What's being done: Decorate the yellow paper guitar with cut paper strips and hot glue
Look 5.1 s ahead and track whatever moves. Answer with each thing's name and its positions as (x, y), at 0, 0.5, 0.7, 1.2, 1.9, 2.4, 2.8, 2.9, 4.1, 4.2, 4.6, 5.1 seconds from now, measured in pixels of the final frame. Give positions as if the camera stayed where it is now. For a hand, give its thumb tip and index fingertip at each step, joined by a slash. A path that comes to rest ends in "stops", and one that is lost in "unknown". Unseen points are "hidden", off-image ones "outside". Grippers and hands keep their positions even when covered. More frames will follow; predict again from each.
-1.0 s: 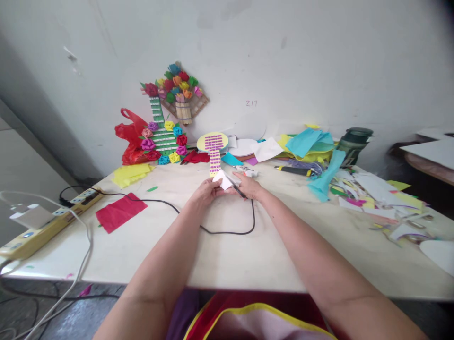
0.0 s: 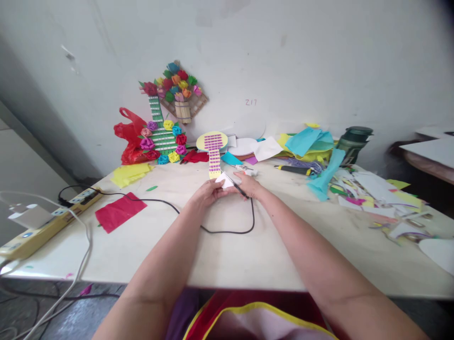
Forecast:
black-handled scissors: (236, 185) (233, 183) (235, 184) (255, 173) (272, 188) (271, 190) stops
small white paper sheet: (224, 179) (224, 182) (224, 181) (216, 175) (228, 174) (234, 173) (311, 180) stops
left hand: (226, 182)/(228, 180) (224, 182)/(225, 180) (220, 180)/(223, 177) (214, 174)/(216, 171) (229, 176)/(224, 181) (235, 178)/(232, 181) (213, 169)/(213, 174) (211, 170)/(212, 174) (220, 170)/(220, 178) (220, 172)/(220, 178) (217, 171)/(220, 175) (220, 172)/(222, 174)
right hand: (226, 189)/(233, 172) (226, 190)/(233, 173) (226, 188)/(231, 174) (249, 179)/(253, 180) (271, 197)/(277, 195) (236, 183)/(241, 186) unknown

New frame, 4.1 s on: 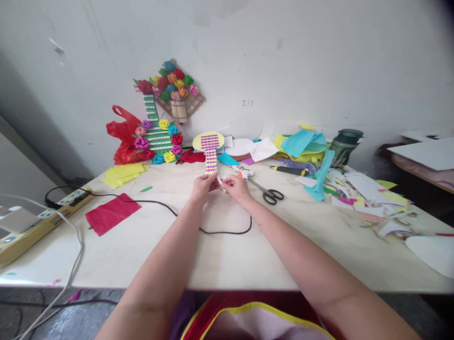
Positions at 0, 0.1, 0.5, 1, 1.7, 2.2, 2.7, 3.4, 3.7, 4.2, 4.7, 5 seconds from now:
narrow white paper strip: (221, 182) (220, 182) (219, 183) (220, 181) (219, 178) (221, 175) (207, 175) (208, 177) (209, 176) (208, 176) (205, 177) (204, 177)
left hand: (217, 171)/(217, 178) (217, 172)/(217, 179) (214, 172)/(217, 176) (217, 172)/(219, 175) (214, 170)/(219, 172) (222, 173)/(226, 175) (208, 177)/(206, 178) (208, 178)/(206, 178) (208, 177)/(207, 177) (206, 174)/(204, 176) (204, 180)/(203, 177) (204, 180)/(204, 178)
right hand: (221, 185)/(222, 184) (220, 184)/(221, 185) (219, 184)/(220, 188) (225, 176)/(220, 183) (220, 181)/(220, 186) (222, 177)/(222, 183) (225, 180)/(223, 185) (221, 188)/(222, 191) stops

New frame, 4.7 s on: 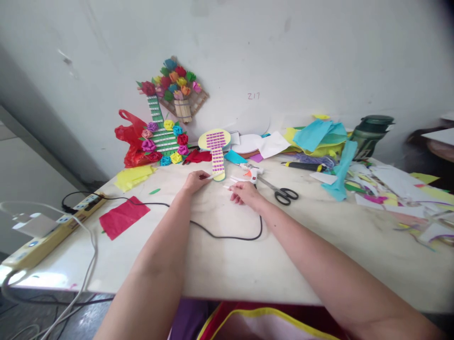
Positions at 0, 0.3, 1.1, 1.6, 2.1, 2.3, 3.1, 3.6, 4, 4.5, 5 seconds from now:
narrow white paper strip: (211, 177) (211, 177) (212, 177) (212, 177) (213, 177) (212, 177) (206, 175) (205, 176) (210, 178) (210, 167) (218, 171)
left hand: (211, 180)/(210, 177) (211, 181)/(211, 178) (209, 180)/(211, 177) (209, 181)/(211, 176) (210, 179)/(211, 178) (209, 179)/(211, 178) (203, 179)/(208, 174) (199, 179)/(205, 173) (206, 182)/(211, 176) (212, 171)/(208, 164) (223, 168)/(220, 173)
right hand: (229, 189)/(230, 193) (230, 189)/(229, 193) (231, 190)/(229, 193) (231, 190)/(229, 193) (230, 191)/(229, 194) (231, 190)/(229, 194) (230, 191)/(228, 194) (258, 171)/(258, 175) (276, 191)/(278, 187) (278, 194)/(275, 189) (272, 190)/(274, 188)

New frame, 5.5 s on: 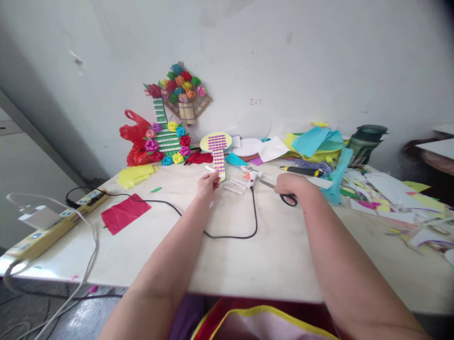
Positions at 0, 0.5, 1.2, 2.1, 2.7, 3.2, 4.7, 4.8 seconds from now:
black-handled scissors: (279, 191) (258, 178) (233, 179) (230, 179) (230, 186) stops
right hand: (280, 194)/(282, 195) (261, 179)/(260, 183) (240, 175)/(233, 180) (237, 186)/(230, 180) (226, 193)/(229, 190) stops

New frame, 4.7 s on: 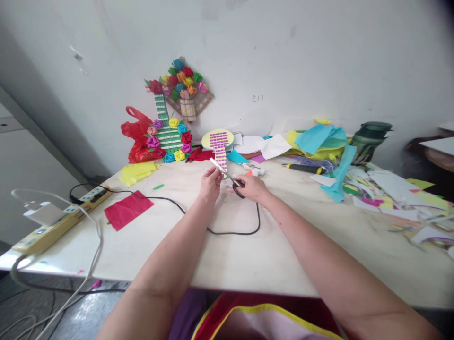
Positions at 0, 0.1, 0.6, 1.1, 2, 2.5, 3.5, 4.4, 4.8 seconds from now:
narrow white paper strip: (216, 164) (216, 164) (218, 164) (221, 164) (220, 164) (220, 165) (226, 165) stops
left hand: (220, 169)/(217, 168) (221, 169)/(217, 168) (223, 169)/(219, 167) (226, 170)/(221, 169) (225, 170)/(221, 169) (225, 171)/(220, 169) (231, 173)/(227, 172) stops

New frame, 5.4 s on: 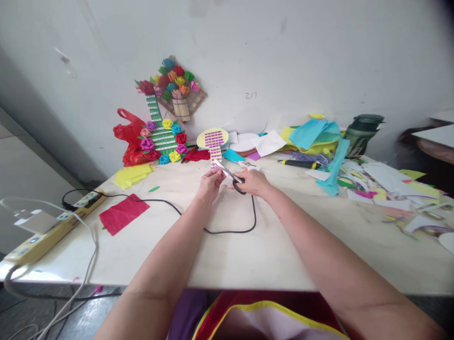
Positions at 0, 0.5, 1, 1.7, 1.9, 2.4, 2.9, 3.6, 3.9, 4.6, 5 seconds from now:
narrow white paper strip: (219, 164) (219, 165) (222, 166) (226, 171) stops

